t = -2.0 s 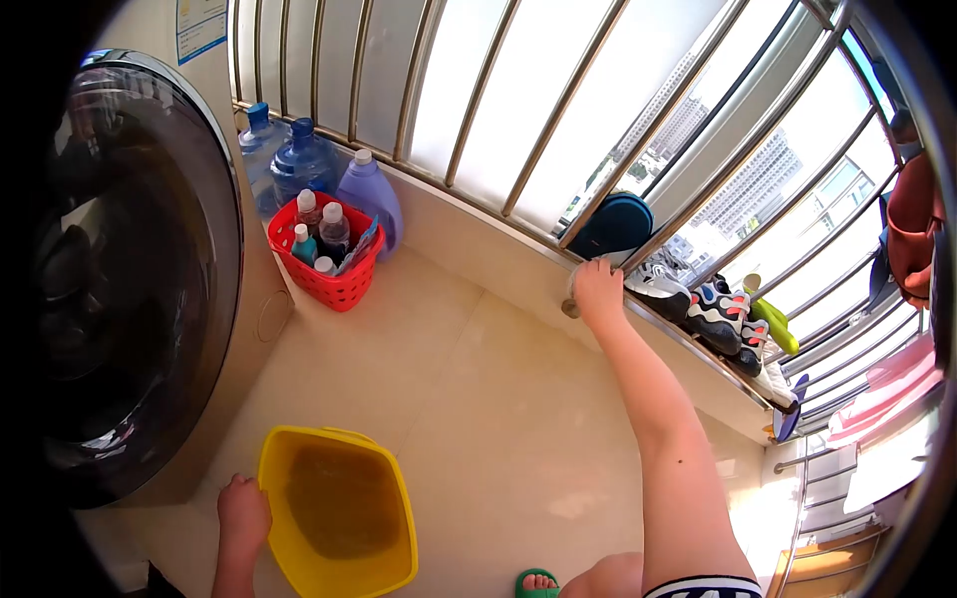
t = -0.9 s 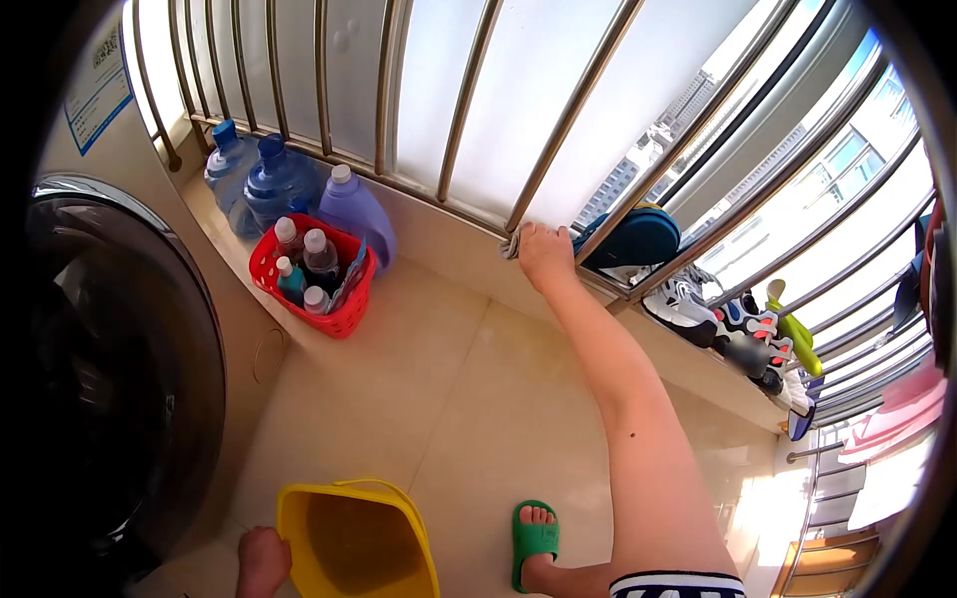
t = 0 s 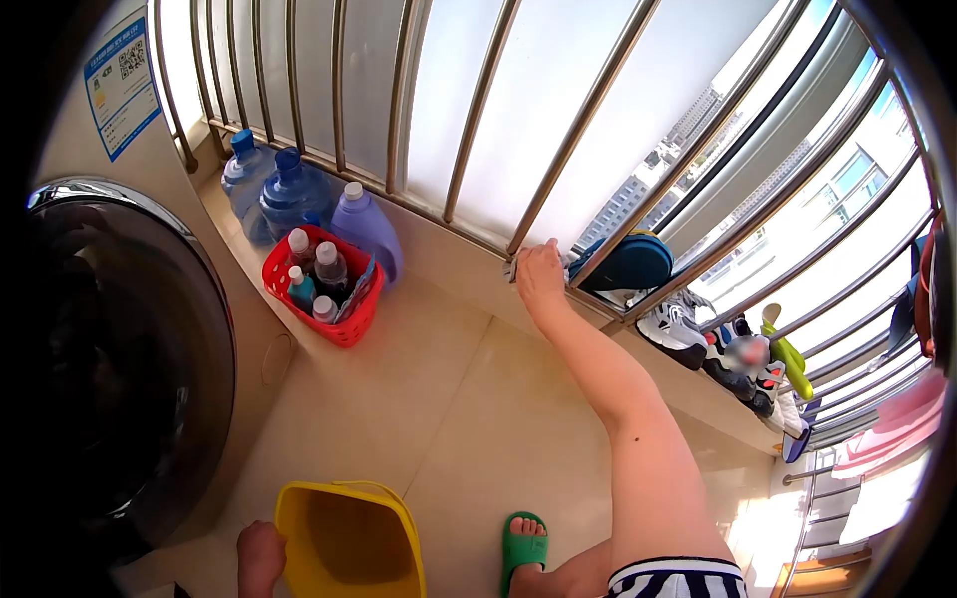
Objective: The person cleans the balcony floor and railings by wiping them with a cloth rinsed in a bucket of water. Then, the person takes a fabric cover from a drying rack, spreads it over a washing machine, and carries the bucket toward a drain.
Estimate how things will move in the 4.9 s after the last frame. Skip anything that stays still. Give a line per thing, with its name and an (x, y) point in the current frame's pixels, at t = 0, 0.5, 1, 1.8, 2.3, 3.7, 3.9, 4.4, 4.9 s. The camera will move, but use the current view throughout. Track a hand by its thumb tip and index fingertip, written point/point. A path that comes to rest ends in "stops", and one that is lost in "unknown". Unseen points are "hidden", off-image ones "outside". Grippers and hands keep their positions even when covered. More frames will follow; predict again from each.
gray cloth: (511, 268) (503, 275) (444, 236) (471, 255) (391, 219) (457, 215) (462, 213) (433, 289) (430, 241)
yellow plastic bucket: (350, 544) (346, 535) (348, 530) (342, 549) (354, 553) (358, 564) (359, 561) (352, 558) (345, 554)
right hand: (530, 264)/(540, 257) (518, 275)/(514, 257) (456, 235)/(464, 215) (483, 247)/(484, 228) (403, 211)/(408, 215) (446, 224)/(439, 202) (441, 224)/(439, 201) (446, 292)/(444, 273) (434, 237)/(439, 214)

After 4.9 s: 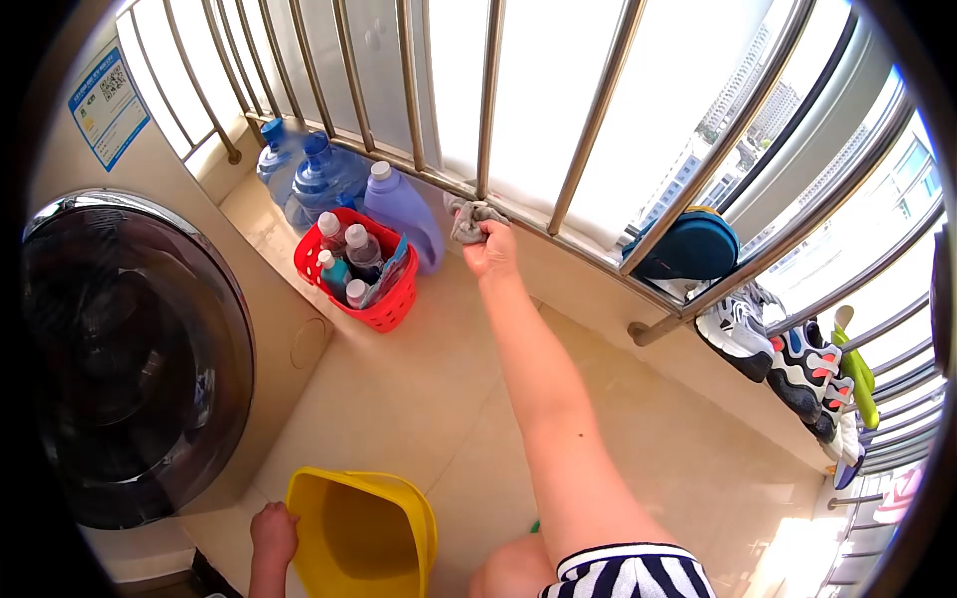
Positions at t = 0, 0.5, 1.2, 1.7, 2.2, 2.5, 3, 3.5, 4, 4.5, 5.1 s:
gray cloth: (473, 220) (581, 269) (635, 299) (588, 312) (652, 361) (657, 323) (653, 307) (685, 348) (638, 361) (611, 312) (581, 319)
right hand: (476, 216)/(483, 191) (584, 272)/(589, 244) (639, 299)/(648, 280) (596, 332)/(602, 292) (649, 369)/(668, 344) (649, 324)/(683, 323) (642, 308)/(676, 306) (683, 347)/(698, 339) (645, 362)/(653, 352) (601, 309)/(605, 312) (573, 305)/(570, 309)

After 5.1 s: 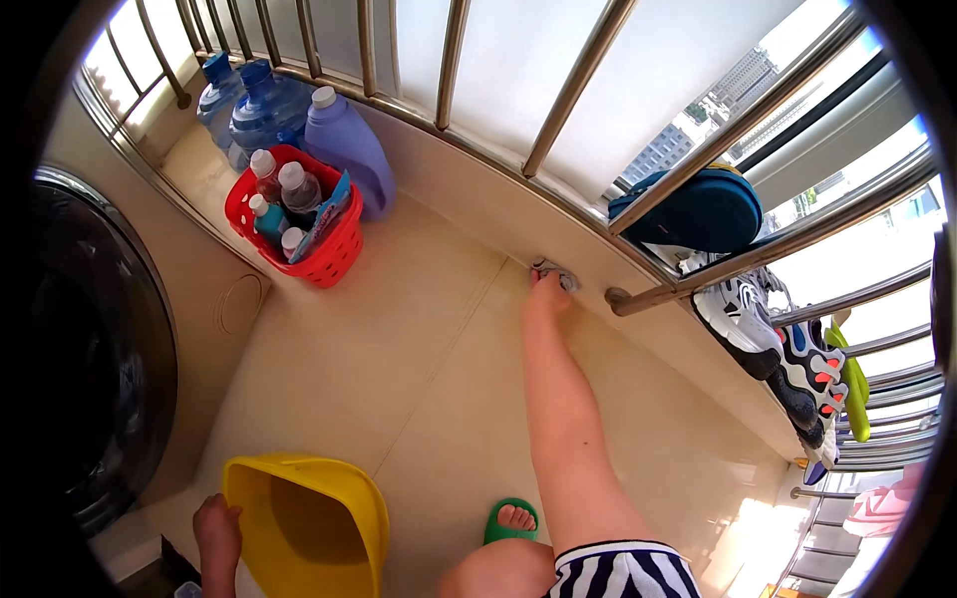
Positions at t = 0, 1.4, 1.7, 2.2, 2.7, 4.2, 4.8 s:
gray cloth: (556, 274) (507, 322) (363, 471) (302, 566) (319, 490) hidden (288, 495)
yellow plastic bucket: (307, 528) (307, 538) (305, 541) (297, 547) (309, 535) (293, 542) (293, 542)
left hand: (236, 509)/(225, 506) (240, 508)/(231, 507) (243, 513)/(239, 508) (237, 511)/(234, 495) (249, 506)/(235, 481) (277, 462)/(293, 454) (281, 465)/(297, 465)
right hand: (548, 257)/(544, 261) (512, 322)/(507, 314) (357, 479)/(347, 456) (320, 561)/(311, 541) (334, 506)/(325, 483) (279, 469)/(286, 473) (275, 491)/(294, 492)

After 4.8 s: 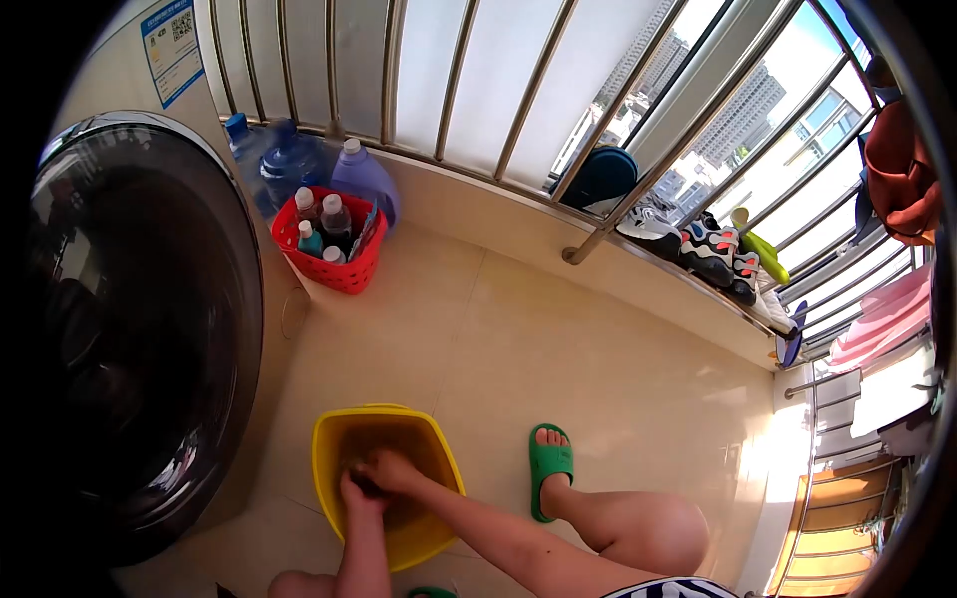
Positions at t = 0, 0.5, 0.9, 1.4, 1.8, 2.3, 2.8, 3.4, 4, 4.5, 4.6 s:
gray cloth: (363, 480) (378, 476) (382, 485) (387, 498) (392, 510) (380, 526) (393, 521) (382, 527) (351, 521) (363, 526) (365, 525)
yellow plastic bucket: (387, 483) (387, 483) (387, 483) (387, 483) (387, 483) (387, 483) (387, 483) (387, 483) (412, 506) (417, 512) (422, 514)
left hand: (348, 460)/(364, 454) (357, 472)/(365, 471) (360, 470)/(366, 467) (375, 468)/(381, 463) (376, 494)/(373, 493) (366, 518)/(368, 501) (399, 523)/(388, 502) (363, 533)/(369, 516) (365, 533)/(337, 528) (375, 543)/(348, 534) (376, 543)/(348, 532)
right hand: (357, 469)/(371, 471) (368, 471)/(364, 459) (374, 462)/(370, 464) (376, 467)/(371, 468) (381, 462)/(383, 451) (363, 503)/(356, 491) (382, 496)/(373, 500) (391, 476)/(377, 490) (399, 439)/(394, 423) (397, 445)/(390, 432) (405, 446)/(397, 432)

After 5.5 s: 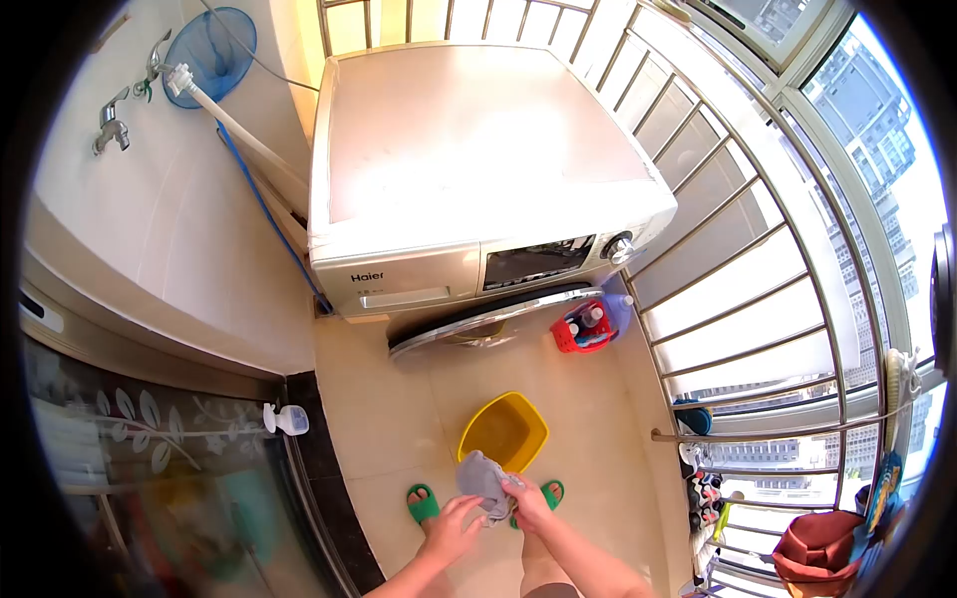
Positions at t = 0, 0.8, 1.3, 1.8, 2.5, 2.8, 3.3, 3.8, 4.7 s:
gray cloth: (486, 484) (483, 566) (529, 540) (491, 500) (536, 502) (572, 487) (576, 476) (536, 454) (557, 436)
left hand: (485, 517)/(478, 497) (431, 537)/(438, 518) (521, 558)/(511, 492) (476, 488)/(482, 483) (471, 485)/(469, 474) (472, 473)/(473, 464) (469, 473)/(468, 467) (481, 490)/(479, 489) (529, 437)/(518, 443)
right hand: (502, 478)/(496, 471) (492, 557)/(481, 538) (543, 542)/(537, 519) (501, 494)/(524, 479) (538, 497)/(538, 496) (576, 487)/(575, 482) (576, 479)/(579, 477) (537, 459)/(534, 461) (544, 449)/(548, 443)

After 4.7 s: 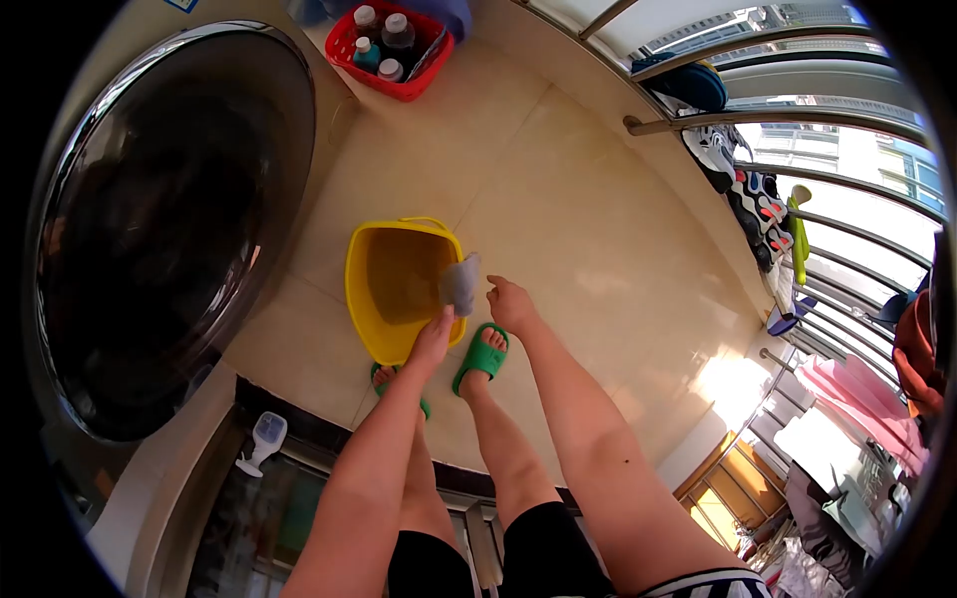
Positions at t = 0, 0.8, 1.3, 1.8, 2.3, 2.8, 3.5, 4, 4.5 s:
left hand: (448, 303)/(450, 305) (282, 442)/(297, 421) (569, 572)/(556, 537) (722, 535)/(714, 518) (729, 540)/(725, 529) (708, 565)/(705, 556) (687, 585)/(687, 578) (696, 579)/(696, 573) (686, 575)/(688, 573)
right hand: (489, 290)/(490, 271) (433, 523)/(434, 499) (606, 559)/(607, 545) (688, 585)/(689, 575) (700, 589)/(698, 583) outside outside stops

